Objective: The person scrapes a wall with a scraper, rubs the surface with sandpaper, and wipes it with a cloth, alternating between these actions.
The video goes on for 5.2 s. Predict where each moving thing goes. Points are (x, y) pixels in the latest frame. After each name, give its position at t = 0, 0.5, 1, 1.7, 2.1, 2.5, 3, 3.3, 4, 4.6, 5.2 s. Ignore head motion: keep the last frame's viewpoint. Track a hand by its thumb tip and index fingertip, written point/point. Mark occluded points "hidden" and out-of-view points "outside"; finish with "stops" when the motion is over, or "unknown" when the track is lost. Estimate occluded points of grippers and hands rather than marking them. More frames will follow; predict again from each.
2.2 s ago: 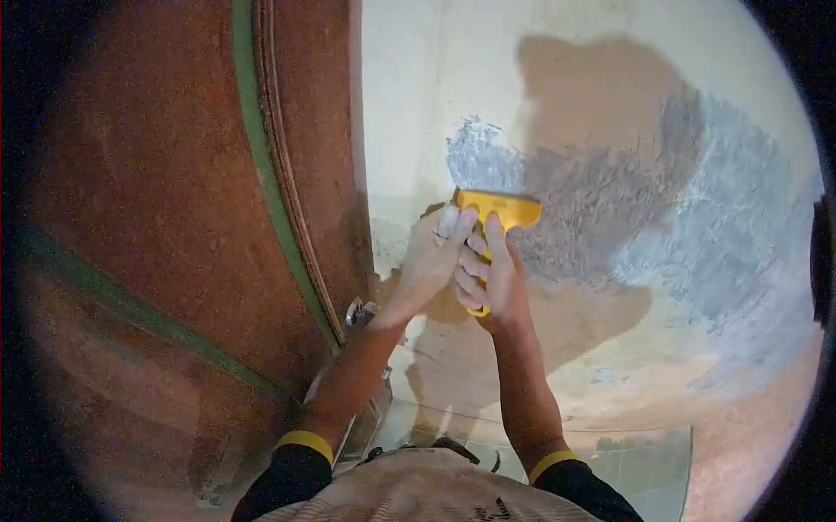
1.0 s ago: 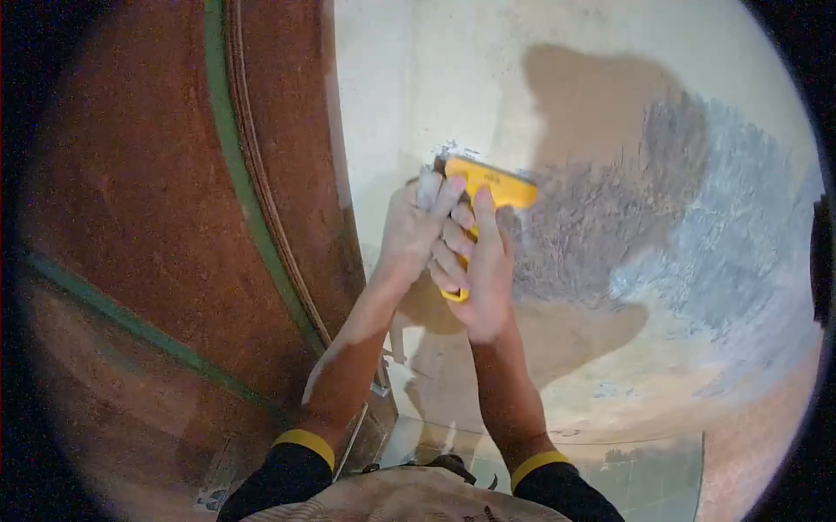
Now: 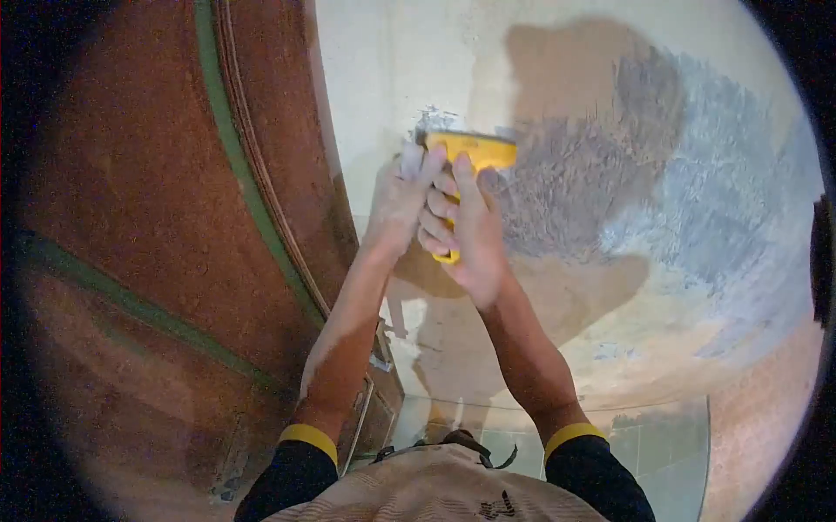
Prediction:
yellow scraper: (466, 163) (463, 239) (517, 470) (528, 497) (512, 513) (524, 503) (533, 469) (532, 432) (523, 401) (521, 398) (532, 402)
piece of sandpaper: (411, 159) (421, 233) hidden hidden outside outside (484, 484) (402, 297) (469, 127) (421, 0) outside
left hand: (447, 154)/(446, 186) (444, 233)/(433, 243) (483, 463)/(485, 467) (500, 499)/(516, 493) outside/(492, 518) outside/(489, 520) (483, 488)/(483, 480) (406, 311)/(407, 310) (456, 152)/(462, 120) (448, 53)/(445, 20) (489, 25)/outside
right hand: (467, 153)/(451, 188) (458, 229)/(454, 259) (509, 472)/(511, 486) (502, 516)/(514, 493) outside/(503, 516) outside/(506, 511) (501, 480)/(510, 481) (507, 439)/(511, 446) (503, 409)/(505, 418) (502, 409)/(506, 417) (519, 410)/(520, 420)

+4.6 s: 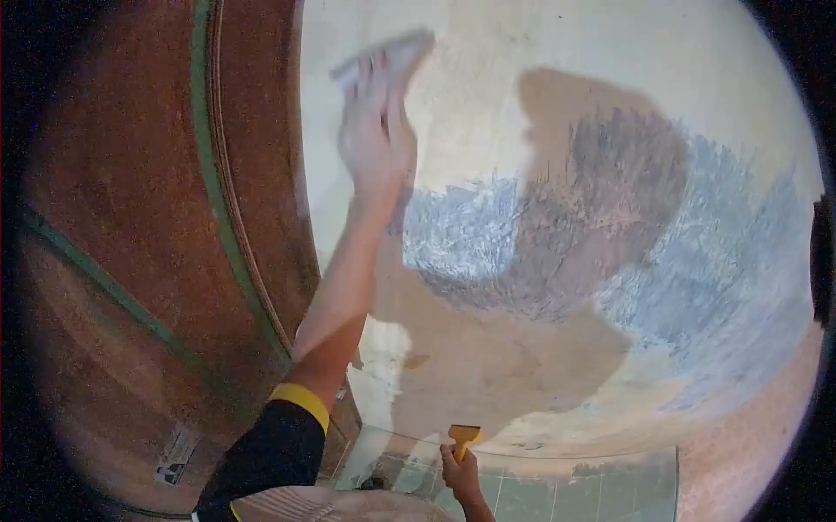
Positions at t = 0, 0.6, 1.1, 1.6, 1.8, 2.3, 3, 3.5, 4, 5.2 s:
yellow scraper: (462, 440) (474, 445) (498, 467) (530, 475) (516, 466) (486, 474) (473, 403) (477, 313) (475, 312) (470, 313)
piece of sandpaper: (385, 60) (426, 52) (486, 208) (421, 148) (494, 248) (470, 269) (416, 429) (439, 373) hidden hidden
left hand: (403, 114)/(405, 80) (440, 89)/(446, 60) (474, 226)/(502, 200) (415, 198)/(419, 181) (484, 275)/(502, 251) (437, 294)/(444, 284) (412, 413)/(419, 422) (428, 347)/(435, 321) (449, 338)/(456, 308) (457, 344)/(455, 310)
right hand: (442, 447)/(446, 455) (459, 450)/(460, 461) (483, 474)/(482, 480) (514, 482)/(514, 488) (506, 474)/(501, 478) (477, 484)/(474, 487) (469, 420)/(467, 415) (466, 342)/(476, 323) (468, 340)/(501, 310) (467, 337)/(504, 305)

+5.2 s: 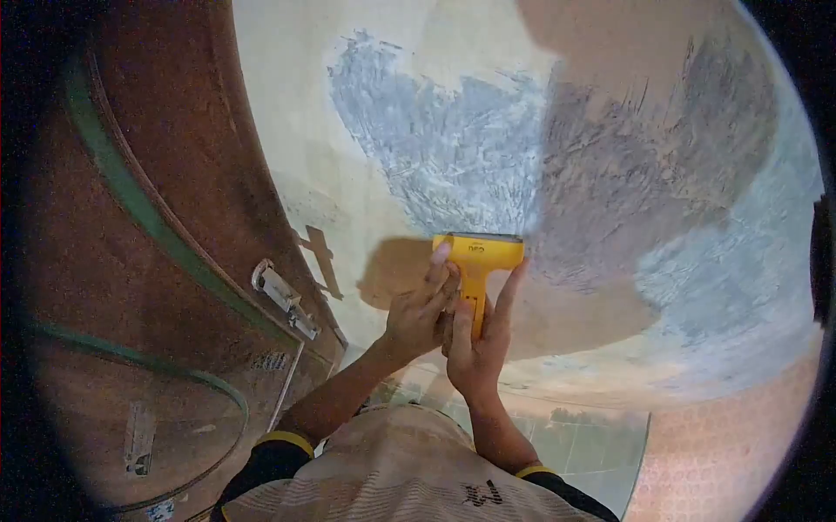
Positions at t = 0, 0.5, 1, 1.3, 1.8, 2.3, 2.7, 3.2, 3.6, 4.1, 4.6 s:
yellow scraper: (475, 269) (474, 268) (481, 272) (484, 268) (481, 256) (472, 245) (487, 258) (491, 256) (502, 263) (495, 253) (495, 245)
left hand: (454, 304)/(456, 262) (456, 303)/(453, 262) (456, 305)/(461, 267) (458, 305)/(464, 260) (451, 297)/(457, 259) (454, 293)/(456, 251) (458, 302)/(467, 255) (460, 300)/(466, 253) (474, 310)/(481, 261) (460, 304)/(468, 260) (463, 290)/(469, 244)
right hand: (469, 306)/(525, 268) (466, 306)/(522, 264) (471, 307)/(528, 269) (477, 303)/(533, 266) (470, 297)/(532, 257) (466, 292)/(529, 252) (478, 299)/(542, 258) (479, 299)/(546, 259) (493, 302)/(556, 261) (489, 301)/(556, 258) (486, 288)/(552, 249)

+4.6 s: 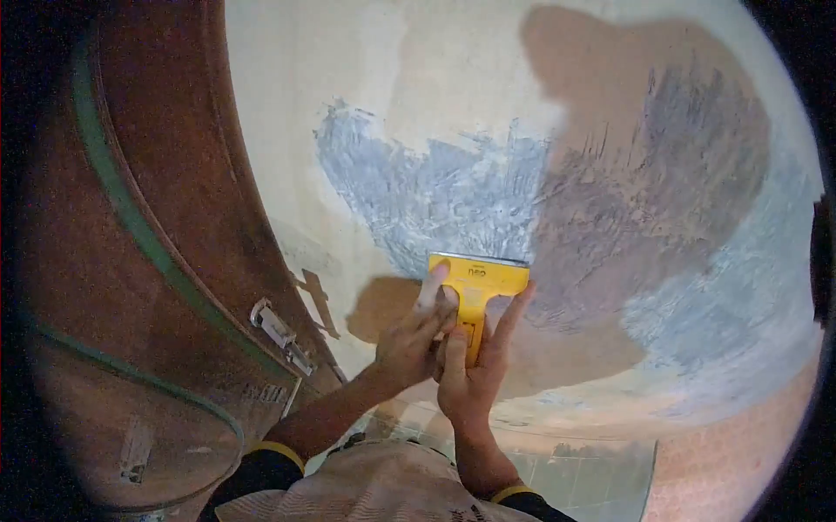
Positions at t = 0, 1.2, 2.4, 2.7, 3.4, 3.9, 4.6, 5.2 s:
yellow scraper: (474, 291) (482, 294) (461, 287) (463, 290) (457, 291) (466, 277) (452, 262) (505, 311)
left hand: (447, 333)/(450, 290) (457, 347)/(458, 303) (440, 338)/(436, 287) (439, 340)/(434, 289) (434, 319)/(439, 277) (434, 310)/(439, 266) (431, 303)/(430, 257) (475, 348)/(491, 310)
right hand: (464, 332)/(528, 294) (474, 347)/(539, 303) (455, 336)/(516, 286) (454, 334)/(521, 289) (443, 334)/(502, 285) (448, 321)/(505, 271) (440, 307)/(492, 249) (487, 352)/(542, 313)

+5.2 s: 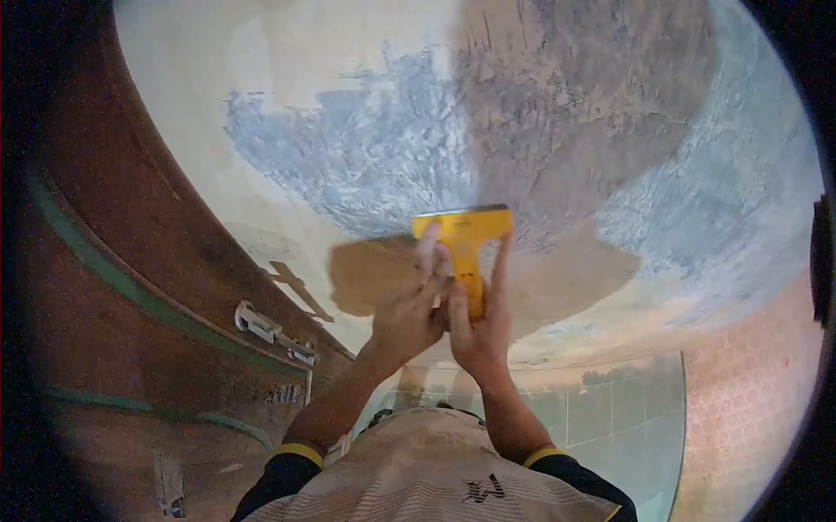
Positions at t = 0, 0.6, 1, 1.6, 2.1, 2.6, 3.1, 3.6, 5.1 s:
yellow scraper: (464, 244) (553, 290) (532, 273) (531, 274) (532, 276) (531, 271) stops
left hand: (446, 291)/(447, 246) (527, 326)/(536, 289) (512, 301)/(520, 276) (508, 303)/(514, 273) (506, 308)/(515, 280) (506, 305)/(515, 272) (505, 302)/(514, 267) (507, 305)/(514, 273) (507, 302)/(505, 265)
right hand: (456, 290)/(505, 237) (549, 314)/(589, 288) (526, 303)/(569, 268) (523, 306)/(566, 273) (527, 307)/(575, 277) (530, 306)/(574, 275) (527, 300)/(578, 271) (528, 305)/(571, 273) (527, 302)/(568, 261)

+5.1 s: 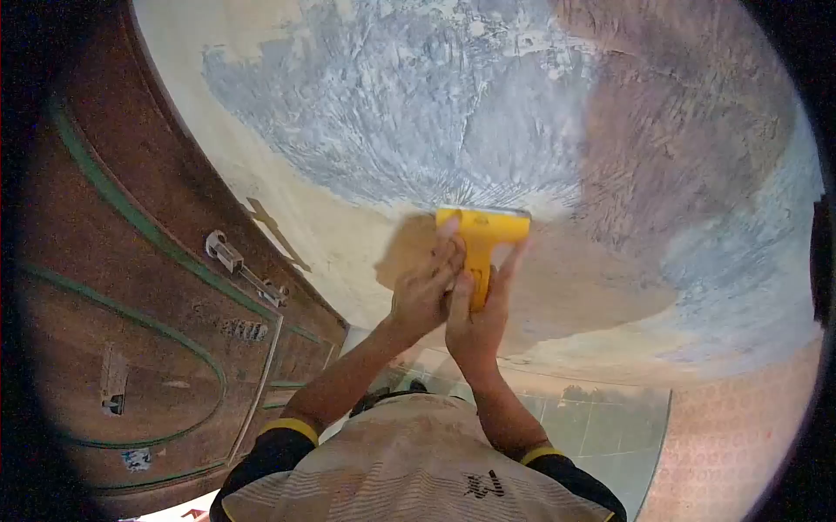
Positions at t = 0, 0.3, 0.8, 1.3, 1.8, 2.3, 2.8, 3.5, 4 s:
yellow scraper: (479, 244) (480, 239) (481, 242) (455, 244) (429, 231) (454, 239) (437, 232) (450, 239) (452, 239)
left hand: (457, 277)/(455, 234) (465, 277)/(459, 229) (461, 271)/(459, 229) (440, 278)/(436, 239) (427, 275)/(416, 231) (439, 279)/(437, 244) (433, 278)/(425, 239) (437, 283)/(429, 244) (443, 284)/(435, 243)
right hand: (466, 278)/(526, 243) (465, 280)/(522, 241) (465, 275)/(486, 243) (430, 285)/(456, 255) (410, 272)/(458, 221) (435, 282)/(479, 234) (430, 278)/(473, 224) (435, 285)/(474, 231) (435, 282)/(473, 233)

